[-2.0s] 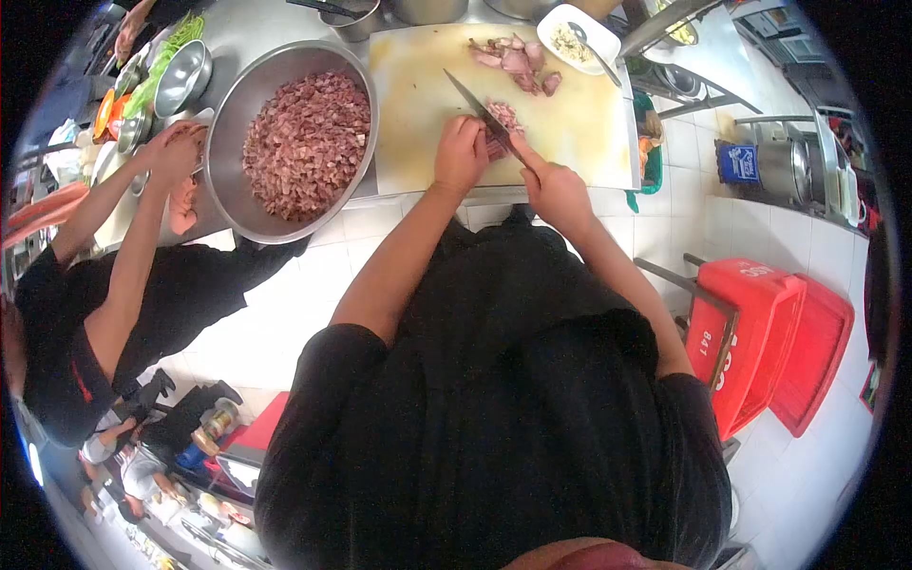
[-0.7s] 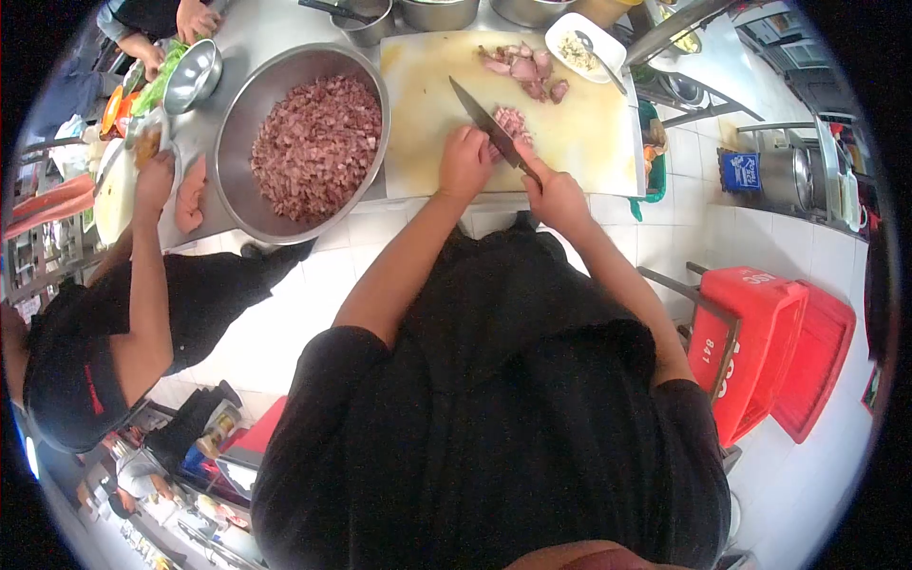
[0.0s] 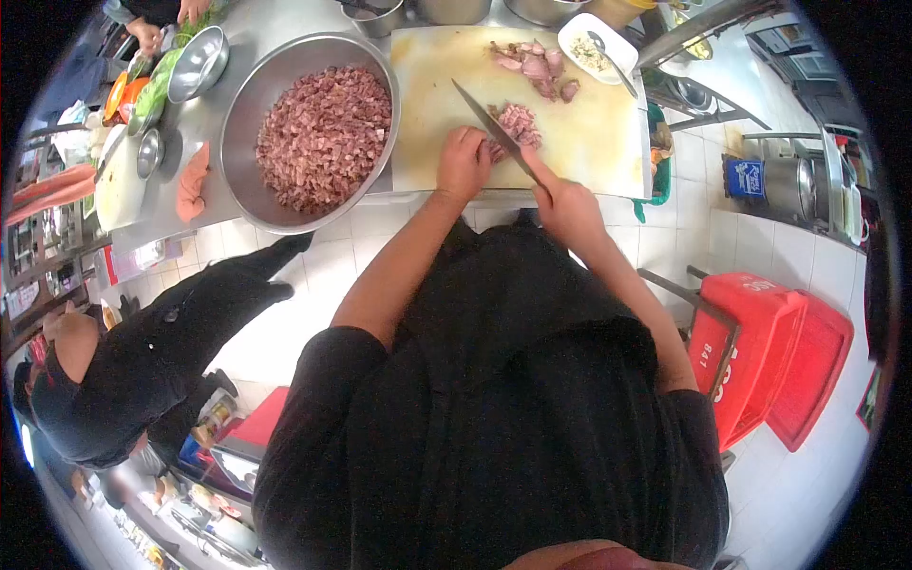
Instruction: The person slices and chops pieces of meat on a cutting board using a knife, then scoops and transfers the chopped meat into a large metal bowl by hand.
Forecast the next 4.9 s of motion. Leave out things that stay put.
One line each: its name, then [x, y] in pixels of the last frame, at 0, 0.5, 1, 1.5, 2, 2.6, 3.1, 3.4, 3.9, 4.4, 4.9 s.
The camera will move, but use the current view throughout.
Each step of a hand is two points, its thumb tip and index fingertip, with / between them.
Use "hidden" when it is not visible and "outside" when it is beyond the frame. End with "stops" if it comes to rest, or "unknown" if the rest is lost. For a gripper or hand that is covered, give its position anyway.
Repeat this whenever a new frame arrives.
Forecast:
chef's knife with dark handle: [503, 137] [498, 133] [495, 128] [479, 133] [477, 124] [491, 130] [501, 138] [492, 135] [507, 128] [551, 135] [579, 172]
left hand: [486, 142]/[484, 141] [475, 145]/[474, 144] [474, 149]/[470, 148] [478, 151]/[476, 146] [473, 147]/[471, 144] [476, 164]/[471, 151] [492, 170]/[492, 169] [490, 171]/[489, 167] [486, 166]/[490, 146] [508, 156]/[497, 114] [540, 142]/[528, 107]
right hand: [534, 189]/[523, 148] [529, 188]/[520, 145] [528, 182]/[518, 144] [516, 179]/[502, 143] [512, 164]/[498, 128] [518, 176]/[512, 137] [524, 188]/[524, 148] [515, 181]/[512, 144] [525, 171]/[533, 132] [570, 184]/[576, 151] [580, 214]/[591, 194]

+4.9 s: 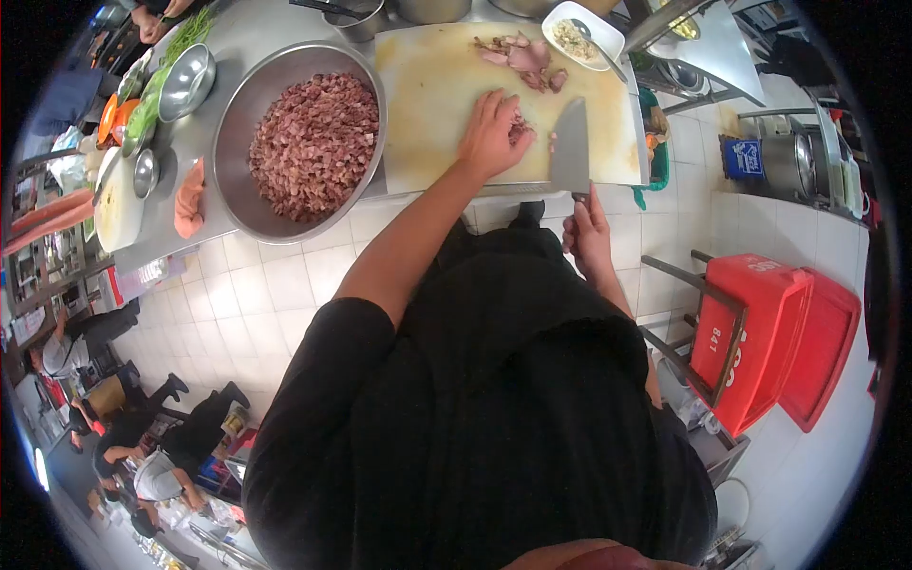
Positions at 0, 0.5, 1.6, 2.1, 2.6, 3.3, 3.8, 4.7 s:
chef's knife with dark handle: [573, 162] [608, 172] [451, 144] [439, 107] [536, 138] [546, 134] [551, 129] [589, 146]
small heap of diced meat: [513, 128] [520, 129] [421, 92] [289, 134] hidden hidden hidden hidden
left hand: [531, 134]/[516, 100] [536, 135]/[525, 101] [443, 93]/[423, 68] [274, 131]/[268, 120] [262, 124]/[259, 118] [273, 123]/[264, 119] [278, 124]/[268, 120] [492, 68]/[485, 46]
right hand: [577, 204]/[587, 183] [604, 209]/[615, 193] [463, 191]/[467, 145] [480, 162]/[479, 114] [550, 189]/[555, 157] [575, 178]/[574, 153] [583, 173]/[585, 161] [610, 191]/[616, 186]

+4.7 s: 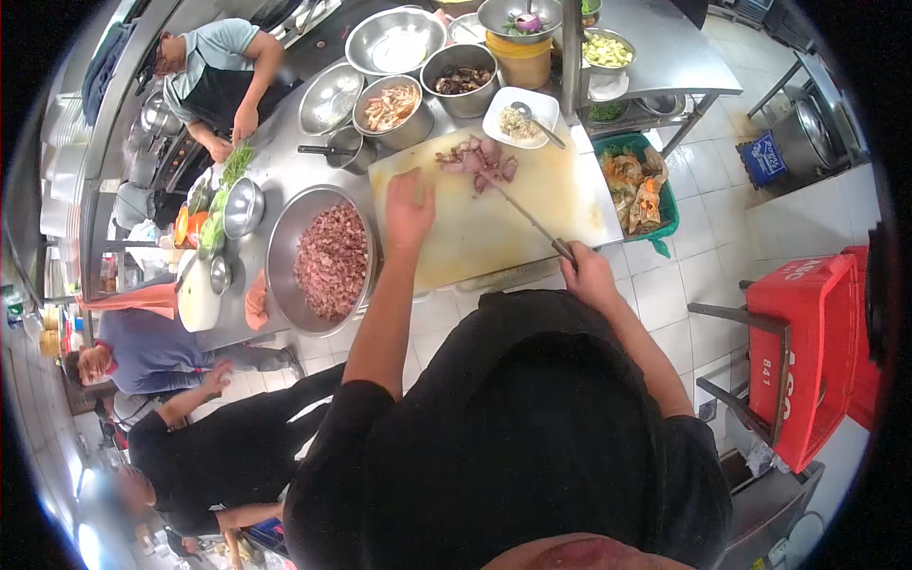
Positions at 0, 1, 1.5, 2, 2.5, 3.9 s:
pink chunk of cooked meat: [473, 162] [476, 166] [483, 161] [475, 160] [455, 226] [467, 232]
left hand: [430, 188]/[419, 172] [480, 174]/[488, 156] [482, 177]/[490, 167] [468, 169]/[476, 157] [450, 226]/[453, 221] [468, 238]/[463, 227]

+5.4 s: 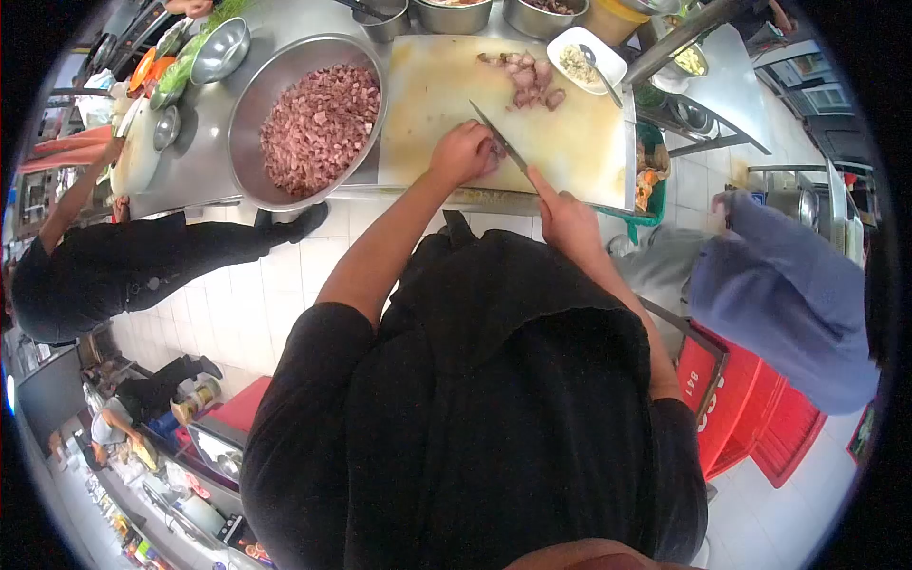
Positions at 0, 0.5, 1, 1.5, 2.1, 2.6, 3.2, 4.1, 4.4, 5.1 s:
chef's knife with dark handle: [510, 150] [496, 141] [492, 135] [501, 136] [489, 147] [480, 144] [479, 138] [469, 143] [472, 135] [538, 146]
left hand: [486, 144]/[488, 137] [489, 146]/[489, 139] [487, 142]/[485, 141] [486, 143]/[487, 137] [487, 166]/[482, 160] [485, 163]/[482, 159] [480, 161]/[478, 155] [466, 159]/[471, 154] [459, 157]/[461, 153] [462, 159]/[488, 137]
right hand: [545, 207]/[533, 167] [533, 194]/[518, 159] [535, 198]/[517, 154] [528, 181]/[521, 141] [530, 203]/[513, 163] [522, 200]/[506, 162] [517, 184]/[500, 145] [505, 195]/[491, 155] [510, 187]/[498, 151] [551, 201]/[558, 160]

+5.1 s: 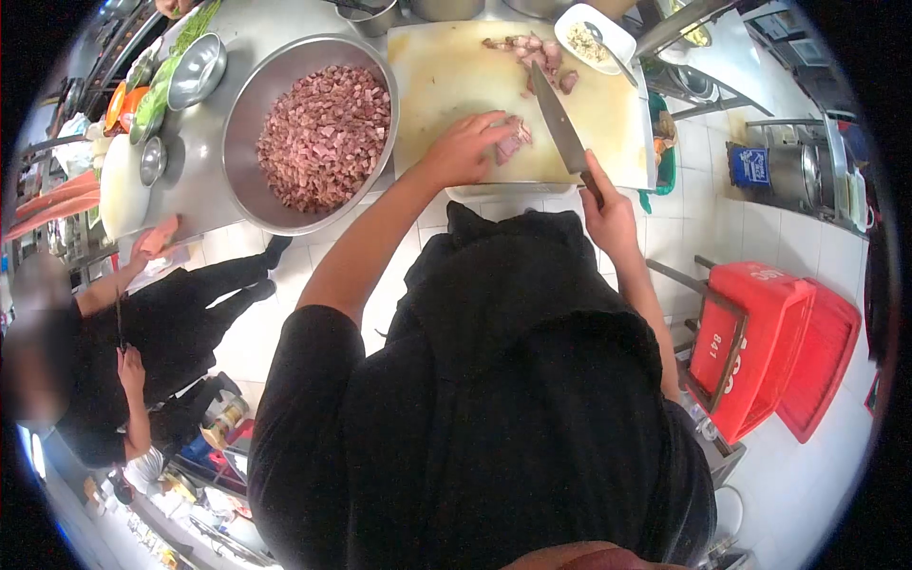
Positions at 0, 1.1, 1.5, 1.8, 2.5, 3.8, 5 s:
chef's knife with dark handle: [566, 137] [571, 131] [560, 130] [553, 127] [533, 116] [527, 120] [517, 123]
pink chunk of cooked meat: [512, 140] [548, 134] [544, 133] [541, 134] [530, 135] [526, 135] [523, 127]
left hand: [484, 155]/[510, 129] [546, 146]/[530, 117] [524, 138]/[522, 118] [517, 132]/[517, 122] [517, 129]/[517, 121] [514, 128]/[509, 122] [508, 129]/[507, 124]
right hand: [584, 193]/[589, 151] [612, 187]/[590, 147] [599, 181]/[582, 142] [591, 181]/[578, 140] [567, 161]/[553, 122] [562, 162]/[544, 123] [561, 175]/[542, 138]

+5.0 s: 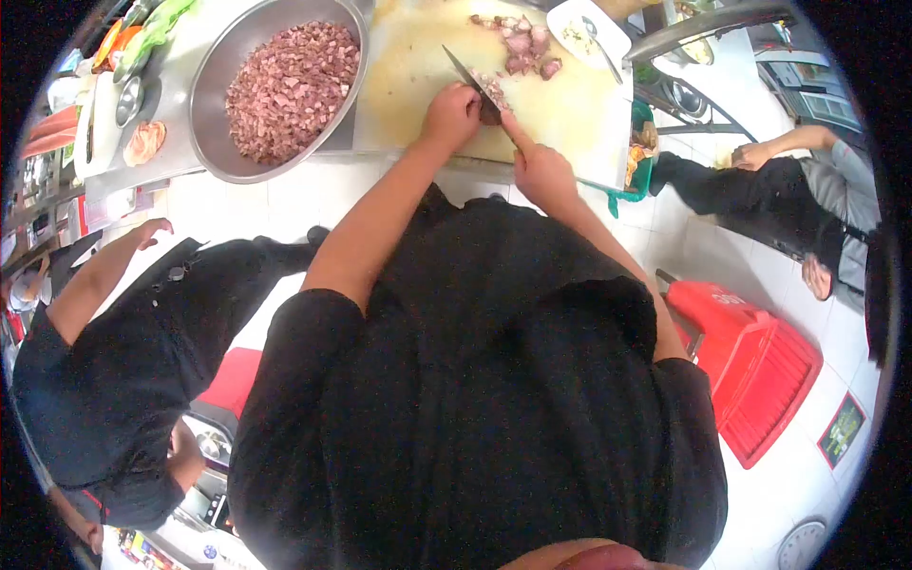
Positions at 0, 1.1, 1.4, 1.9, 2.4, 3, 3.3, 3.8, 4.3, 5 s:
chef's knife with dark handle: [486, 98] [482, 104] [481, 104] [479, 92] [465, 86] [511, 75] [498, 104] [568, 178] [492, 147] [378, 99]
pink chunk of cooked meat: [490, 101] [483, 95] [482, 96] [477, 103] [477, 103] [477, 103] [477, 103] [477, 103] [486, 108] [342, 58]
left hand: [477, 104]/[477, 99] [464, 103]/[467, 101] [464, 103]/[466, 100] [453, 101]/[455, 95] [440, 105]/[442, 96] [442, 108]/[443, 97] [432, 104]/[429, 87] [488, 82]/[485, 56] [507, 117]/[503, 91] [358, 37]/[354, 22]
right hand: [523, 156]/[509, 117] [522, 161]/[506, 117] [519, 159]/[502, 115] [508, 145]/[501, 100] [493, 121]/[481, 81] [544, 125]/[539, 89] [538, 155]/[532, 118] [572, 216]/[581, 202] [495, 183]/[509, 158] [394, 145]/[399, 100]

